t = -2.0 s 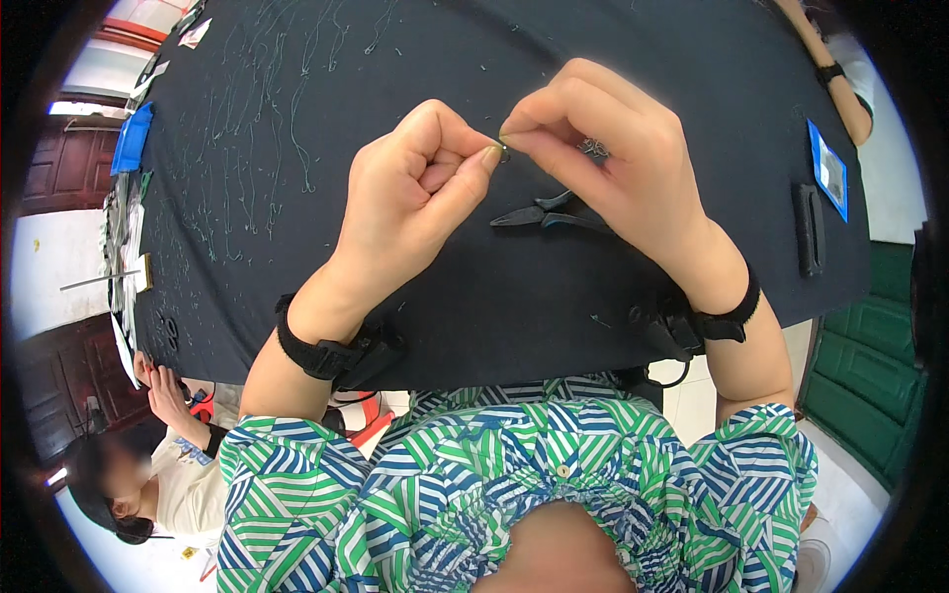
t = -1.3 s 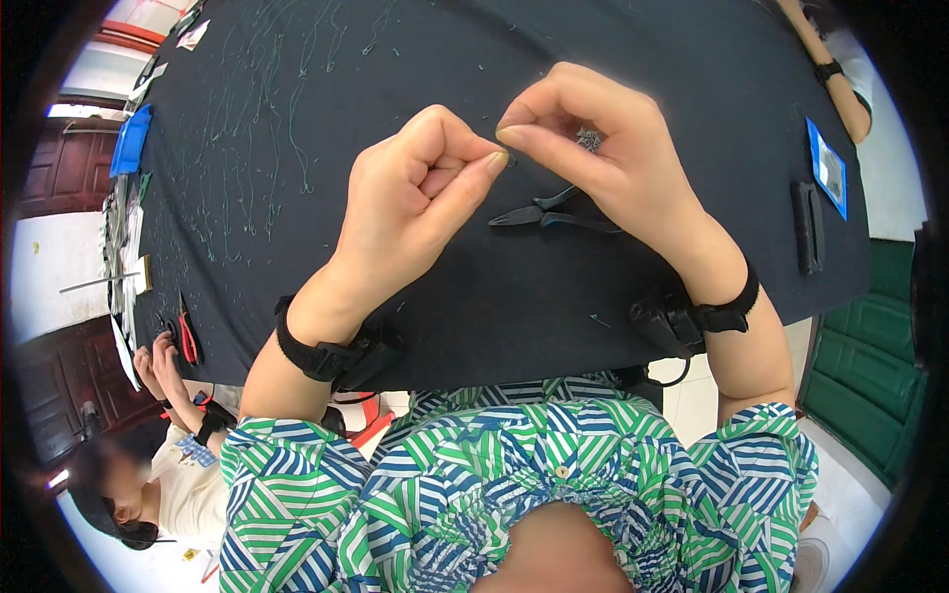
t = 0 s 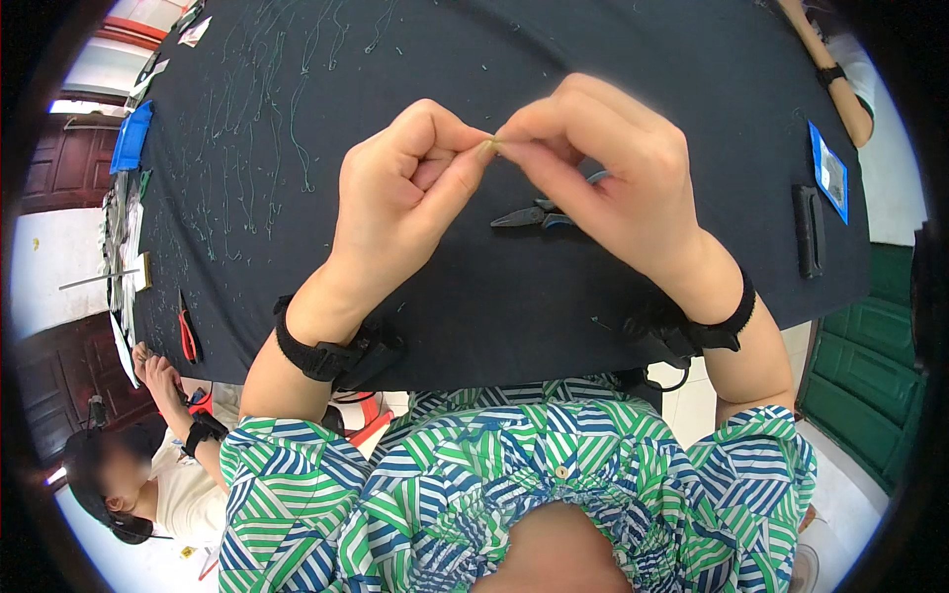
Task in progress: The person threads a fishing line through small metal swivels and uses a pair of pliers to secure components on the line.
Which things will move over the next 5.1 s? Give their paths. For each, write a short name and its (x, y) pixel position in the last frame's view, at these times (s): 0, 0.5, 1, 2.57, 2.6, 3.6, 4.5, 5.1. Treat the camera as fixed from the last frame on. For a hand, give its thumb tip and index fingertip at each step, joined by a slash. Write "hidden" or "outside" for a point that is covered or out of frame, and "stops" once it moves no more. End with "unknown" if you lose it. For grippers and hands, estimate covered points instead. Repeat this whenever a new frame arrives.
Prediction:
green fishing line with small metal fitting: (494, 141) (512, 150) (488, 139) (516, 159) (515, 159) (495, 136) (502, 144) (504, 157)
left hand: (481, 150)/(471, 154) (496, 172)/(482, 165) (470, 144)/(464, 148) (493, 171)/(487, 169) (493, 171)/(487, 171) (478, 150)/(469, 149) (487, 160)/(474, 160) (491, 177)/(485, 168)
right hand: (520, 147)/(528, 135) (521, 130)/(526, 122) (501, 194)/(520, 185) (519, 133)/(524, 124) (519, 132)/(524, 124) (507, 171)/(522, 166) (517, 151)/(525, 146) (519, 157)/(524, 145)

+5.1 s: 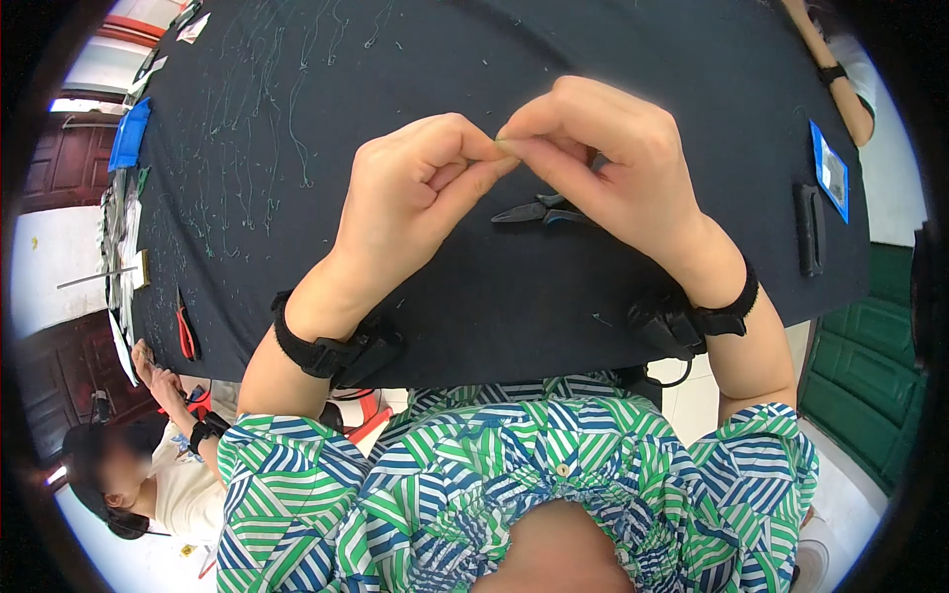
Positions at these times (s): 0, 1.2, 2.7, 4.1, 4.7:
black pliers with blue-tipped handles: (552, 212) (552, 212) (566, 228) (563, 136) (701, 44)
green fishing line with small metal fitting: (507, 151) (506, 155) (469, 129) (480, 130) (505, 65)
left hand: (494, 171)/(487, 162) (499, 171)/(485, 158) (463, 119)/(470, 127) (470, 122)/(473, 131) (455, 102)/(454, 111)
right hand: (523, 151)/(528, 139) (522, 160)/(527, 150) (604, 242)/(610, 212) (602, 172)/(627, 152) (707, 71)/(729, 72)

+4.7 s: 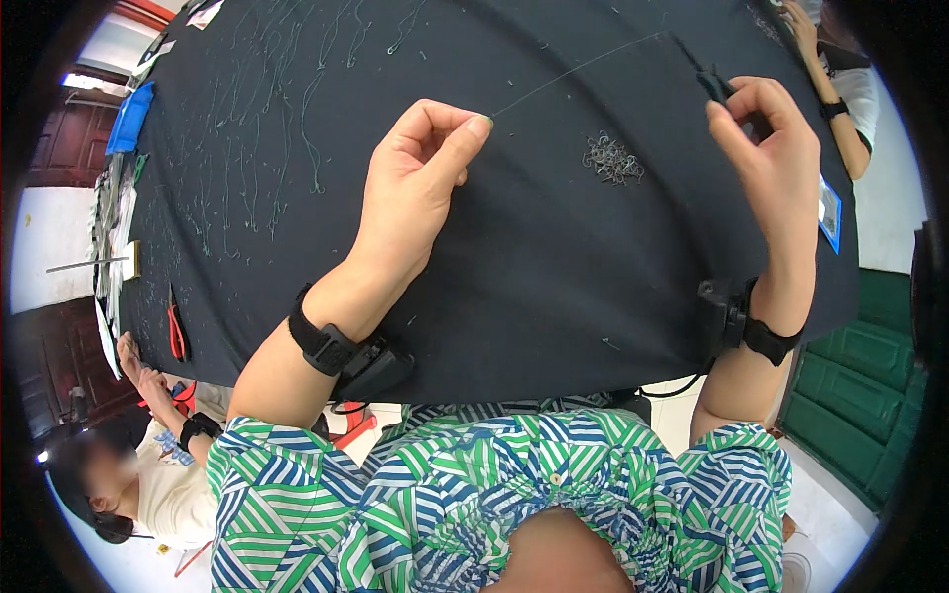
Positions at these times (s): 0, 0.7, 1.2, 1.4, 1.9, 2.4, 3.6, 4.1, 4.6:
black pliers with blue-tipped handles: (715, 87) (798, 86) (691, 159) (586, 222) (561, 244) stops
green fishing line with small metal fitting: (534, 92) (550, 85) (503, 99) (514, 117) (551, 191) (545, 190) stops
left hand: (483, 123)/(480, 132) (483, 118)/(481, 125) (476, 115)/(479, 122) (499, 135)/(497, 139) (531, 197)/(531, 194) stops
right hand: (718, 114)/(737, 116) (786, 96)/(796, 105) (682, 183)/(702, 170) (621, 252)/(634, 228) (552, 218)/(550, 199) (568, 207)/(573, 199) (568, 194)/(572, 189) stops

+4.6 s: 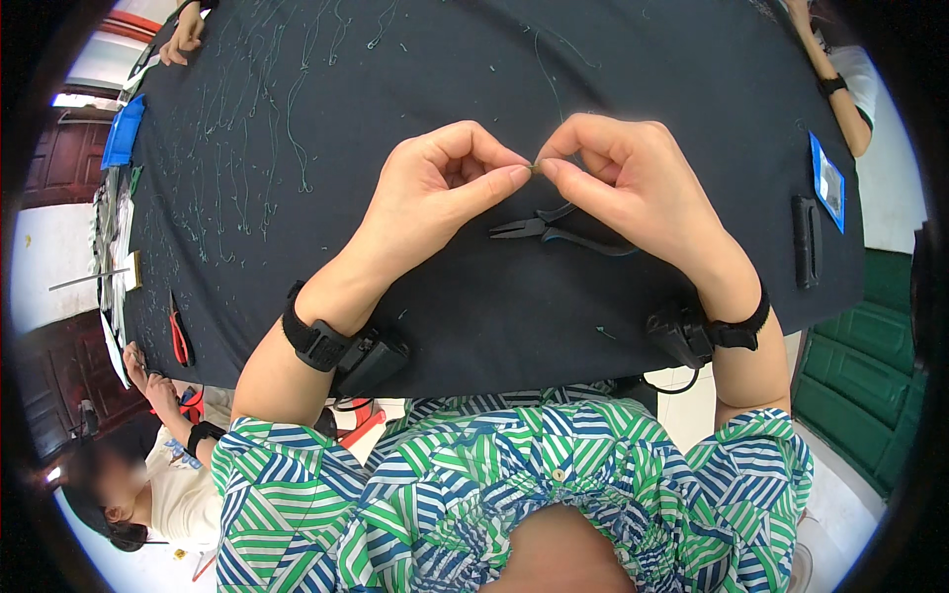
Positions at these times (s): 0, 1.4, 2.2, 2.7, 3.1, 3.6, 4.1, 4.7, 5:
green fishing line with small metal fitting: (534, 165) (531, 168) (530, 168) (536, 166) (530, 166) (529, 162) (530, 163) (544, 125) (570, 122)
right hand: (560, 170)/(560, 168) (549, 179)/(561, 171) (554, 179)/(559, 170) (563, 166)/(558, 145) (551, 177)/(550, 167) (550, 171)/(551, 168) (550, 171)/(554, 171) (607, 108)/(612, 104) (673, 105)/(665, 93)

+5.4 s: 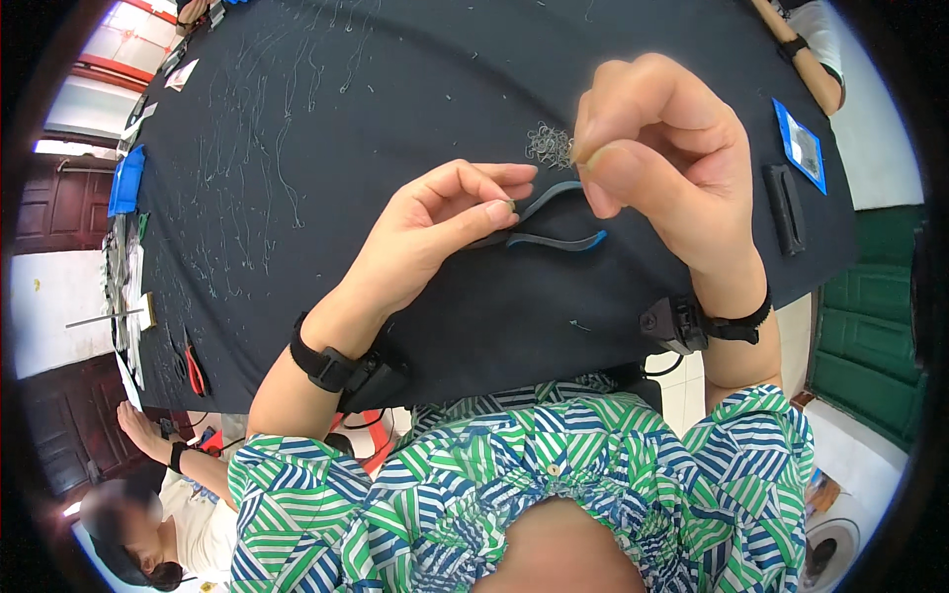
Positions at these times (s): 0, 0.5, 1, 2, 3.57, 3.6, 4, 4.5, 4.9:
green fishing line with small metal fitting: (534, 194) (532, 193) (534, 211) (483, 188) (477, 180) stops
left hand: (501, 203)/(504, 202) (505, 208)/(506, 210) (517, 219)/(517, 222) (473, 194)/(471, 193) (465, 182)/(470, 178) (466, 183)/(470, 179) (466, 182)/(471, 174) (466, 183)/(472, 179) (470, 185)/(476, 182)
right hand: (591, 159)/(590, 144) (732, 135)/(666, 118) (744, 143)/(670, 134) (507, 186)/(507, 167) stops

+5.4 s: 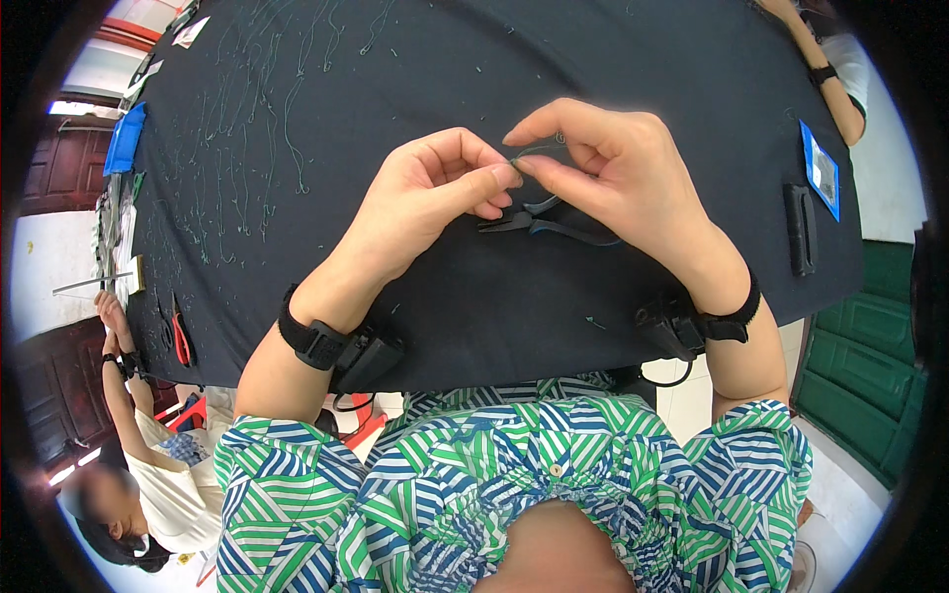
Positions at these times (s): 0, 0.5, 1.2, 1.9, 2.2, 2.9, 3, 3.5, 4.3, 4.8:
green fishing line with small metal fitting: (517, 157) (512, 160) (513, 159) (551, 124) (527, 135) (457, 191) (447, 186) (391, 205) (176, 95) (236, 132)
left hand: (503, 168)/(507, 169) (503, 168)/(507, 169) (498, 157)/(509, 164) (502, 160)/(506, 161) (498, 152)/(502, 157) (444, 204)/(438, 203) (432, 202)/(427, 202) (370, 221)/(367, 219) (173, 80)/(170, 90) (228, 125)/(231, 128)
right hand: (536, 166)/(537, 149) (531, 170)/(535, 156) (538, 159)/(541, 152) (644, 71)/(654, 72) (688, 61)/(695, 63) (615, 127)/(628, 131) (613, 129)/(626, 133) (593, 121)/(599, 123) (640, 192)/(643, 191) (675, 211)/(676, 209)

